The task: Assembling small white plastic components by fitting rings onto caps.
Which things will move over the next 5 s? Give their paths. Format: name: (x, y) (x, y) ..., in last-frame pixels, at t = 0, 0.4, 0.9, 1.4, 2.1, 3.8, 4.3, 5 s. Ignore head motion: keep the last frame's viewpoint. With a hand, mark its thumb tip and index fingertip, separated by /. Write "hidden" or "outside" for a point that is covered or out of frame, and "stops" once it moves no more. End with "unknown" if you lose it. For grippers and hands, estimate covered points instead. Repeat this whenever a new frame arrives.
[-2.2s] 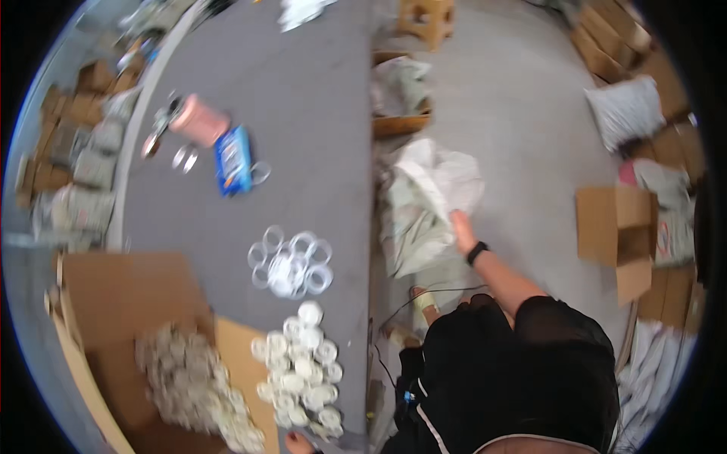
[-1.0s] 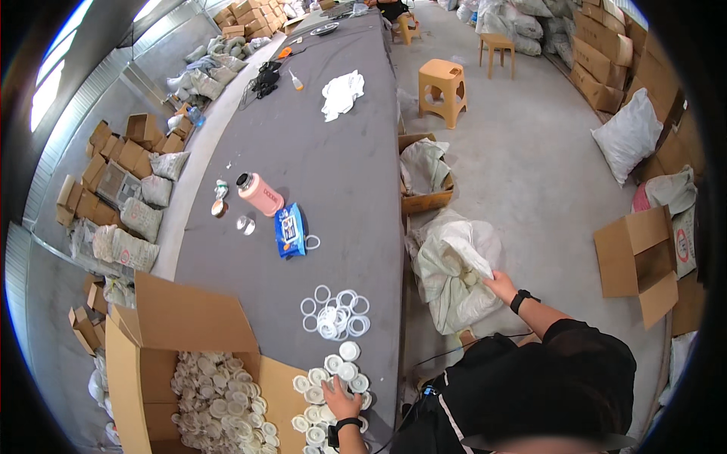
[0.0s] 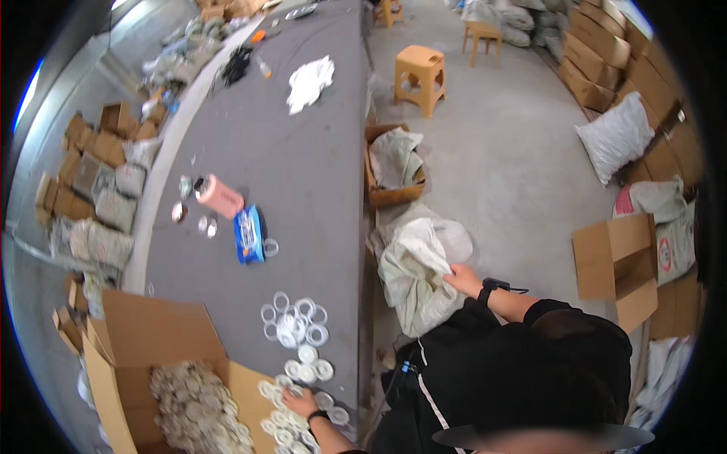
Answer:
handful of white plastic caps: (292, 393) (291, 377) (451, 261) hidden hidden hidden hidden hidden
handful of white plastic caps: hidden (317, 367) (317, 367) (317, 372) (444, 265) hidden hidden hidden
handful of white plastic caps: hidden hidden hidden hidden (275, 387) (275, 387) (264, 386) (298, 396)
left hand: (304, 392)/(287, 387) (293, 375)/(279, 371) (389, 300)/(376, 289) (334, 369)/(306, 369) (344, 330)/(324, 325) (406, 302)/(382, 284) (272, 383)/(254, 387) (319, 399)/(295, 389)
right hand: (444, 282)/(444, 275) (447, 264)/(444, 268) (474, 254)/(465, 255) (462, 253)/(457, 255) (472, 253)/(466, 252) (471, 255)/(465, 257) (474, 252)/(470, 252) (462, 257)/(459, 258)

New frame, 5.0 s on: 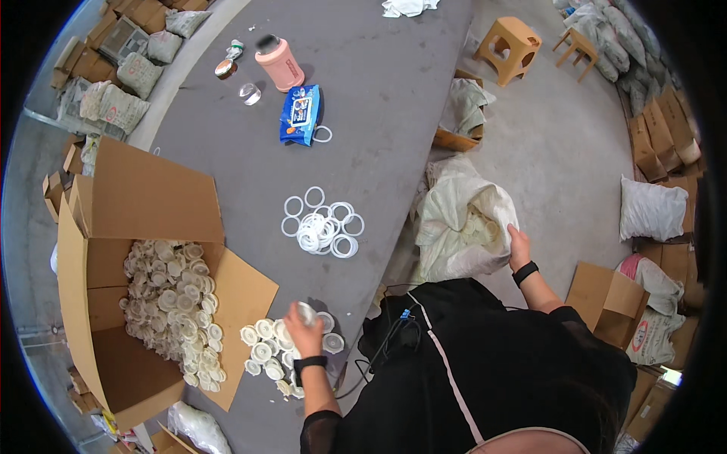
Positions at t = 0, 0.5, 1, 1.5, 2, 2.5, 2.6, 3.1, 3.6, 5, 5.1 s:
white woven sack: (463, 225) (467, 219) (489, 215) (500, 219) (483, 216) (465, 225) (469, 229) (461, 228) (453, 225) stops
handful of white plastic caps: (304, 314) (320, 322) (452, 242) hidden hidden hidden hidden hidden hidden hidden hidden
handful of white plastic caps: hidden hidden hidden hidden hidden hidden (297, 354) (299, 357) (295, 378) hidden hidden
left hand: (315, 319)/(293, 302) (325, 321)/(300, 303) (411, 251)/(394, 220) (474, 245)/(475, 225) (338, 316)/(314, 316) (316, 344)/(294, 352) (307, 344)/(290, 350) (313, 353)/(290, 356) (305, 375)/(286, 377) (269, 337)/(253, 341) (264, 292)/(244, 293)
right hand: (510, 225)/(504, 224) (505, 221)/(498, 225) (509, 226)/(502, 225) (530, 234)/(524, 231) (503, 212)/(496, 213) (496, 215)/(493, 216) (504, 219)/(498, 217) (504, 211)/(498, 210) (494, 206)/(488, 206) (479, 213)/(483, 215) (472, 213)/(476, 216)

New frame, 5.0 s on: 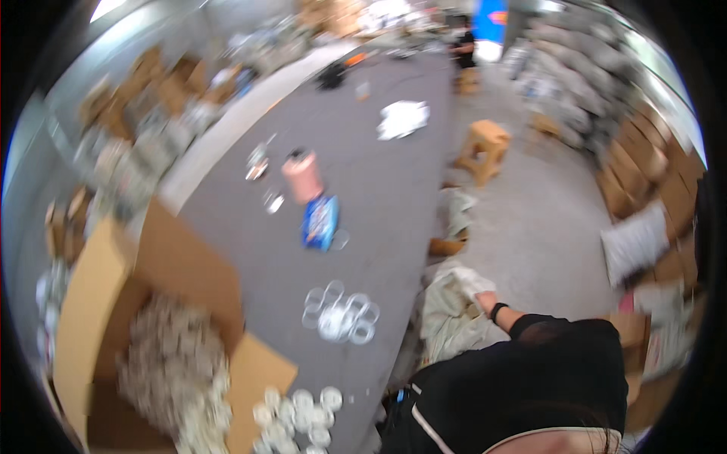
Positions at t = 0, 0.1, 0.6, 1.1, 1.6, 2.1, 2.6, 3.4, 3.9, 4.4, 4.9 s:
white woven sack: (457, 313) (453, 313) (463, 303) (467, 299) (470, 295) (483, 294) (461, 310) stops
handful of white plastic caps: hidden hidden hidden hidden (372, 354) (498, 300) hidden hidden hidden hidden hidden
tiny white plastic scrap: hidden hidden hidden hidden hidden hidden hidden hidden (289, 359) (290, 296) (290, 296)
left hand: (281, 418)/(263, 421) (280, 374)/(260, 374) (302, 322)/(277, 313) (341, 317)/(314, 306) (388, 353)/(361, 338) (486, 317)/(481, 292) outside outside (292, 363)/(292, 359) (276, 358)/(263, 352) (269, 396)/(248, 393)
right hand: (474, 297)/(477, 299) (468, 298)/(471, 301) (463, 298)/(463, 302) (466, 295)/(466, 298) (477, 296)/(474, 297) (518, 297)/(512, 298) (502, 293)/(493, 295) (490, 305)/(486, 306) (489, 313)/(486, 313) (500, 323)/(497, 323) (492, 314)/(489, 314)

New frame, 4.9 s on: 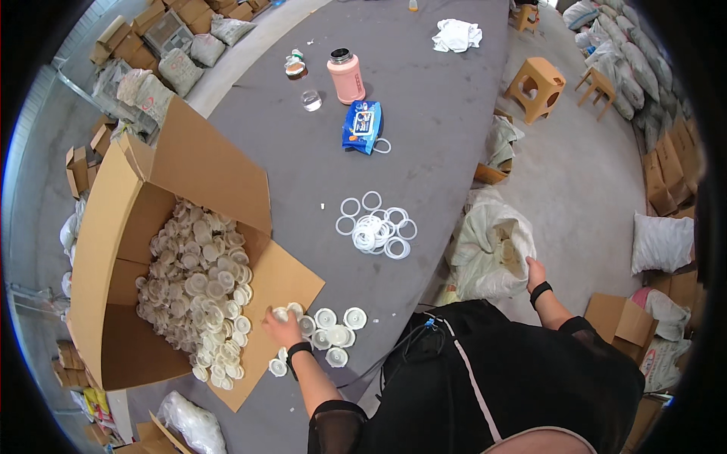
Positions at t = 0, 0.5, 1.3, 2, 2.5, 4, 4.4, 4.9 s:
white woven sack: (492, 246) (491, 245) (495, 242) (520, 229) (508, 239) (492, 248) stops
handful of white plastic caps: (284, 314) (312, 312) (354, 318) (493, 249) (521, 247) hidden hidden hidden
handful of white plastic caps: hidden hidden hidden hidden (314, 305) (293, 304) (290, 329) (308, 335)
left hand: (290, 313)/(269, 310) (323, 314)/(297, 303) (366, 325)/(340, 302) (506, 252)/(483, 238) (409, 281)/(390, 272) (305, 306)/(284, 300) (282, 334)/(278, 320) (306, 338)/(295, 326)
right hand: (527, 257)/(524, 256) (525, 257)/(522, 256) (522, 253)/(517, 253) (545, 251)/(539, 248) (546, 251)/(541, 250) (527, 256)/(523, 255) (524, 252)/(520, 252) (522, 244)/(518, 244)

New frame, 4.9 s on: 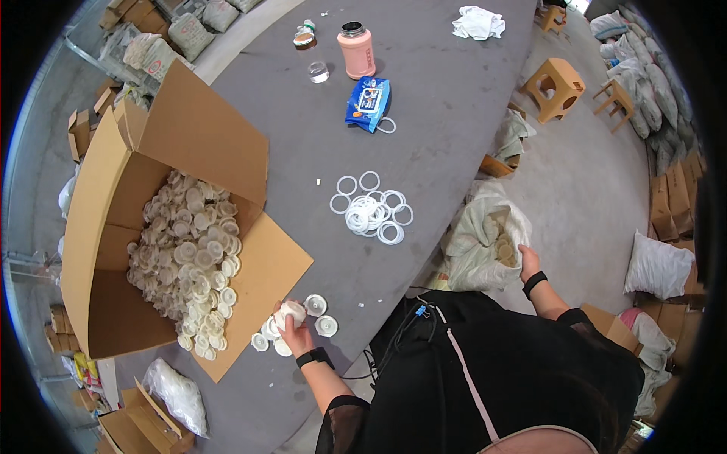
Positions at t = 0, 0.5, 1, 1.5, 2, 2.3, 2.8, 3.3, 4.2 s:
white woven sack: (485, 239) (486, 238) (488, 239) (504, 234) (517, 234) (503, 238) (485, 240) stops
handful of white plastic caps: (291, 314) (304, 308) (310, 318) (410, 261) (528, 250) hidden hidden hidden hidden
handful of white plastic caps: hidden (274, 332) (274, 332) (274, 332) (274, 332) (274, 332) (269, 334) (304, 321) (272, 344)
left hand: (289, 316)/(279, 302) (320, 310)/(290, 302) (326, 317)/(297, 312) (399, 280)/(399, 249) (503, 252)/(495, 240) (381, 258)/(369, 253) (266, 326)/(249, 340) (303, 327)/(283, 323) (256, 348)/(263, 334)
right hand: (520, 245)/(516, 244) (519, 243)/(515, 242) (515, 240)/(510, 238) (525, 254)/(519, 251) (545, 261)/(539, 257) (537, 256)/(531, 254) (523, 245)/(517, 245) (522, 251)/(519, 251) (523, 253)/(518, 252)

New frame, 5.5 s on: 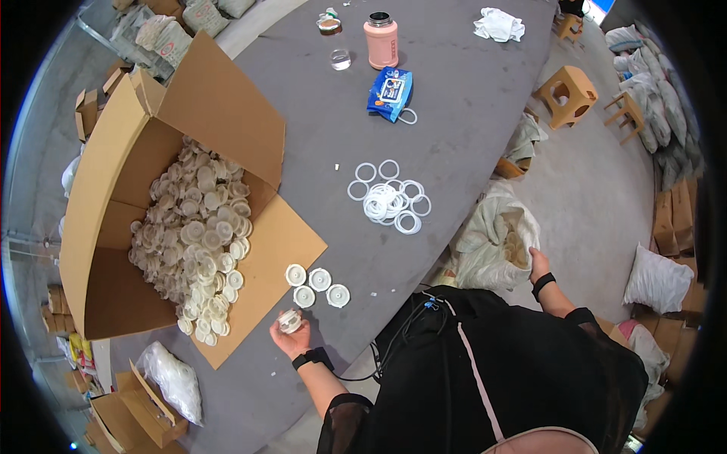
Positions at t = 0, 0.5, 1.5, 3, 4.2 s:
white woven sack: (495, 238) (494, 238) (497, 240) (508, 238) (523, 230)
handful of white plastic caps: (290, 321) (299, 303) (295, 267) (361, 272) hidden
left hand: (274, 320)/(281, 311) (311, 302)/(290, 295) (307, 271)/(283, 266) (358, 282)/(351, 255) (350, 287)/(326, 283)
right hand: (530, 248)/(526, 248) (531, 249)/(527, 250) (531, 256)/(527, 255) (531, 254)/(526, 251) (548, 244)/(543, 241)

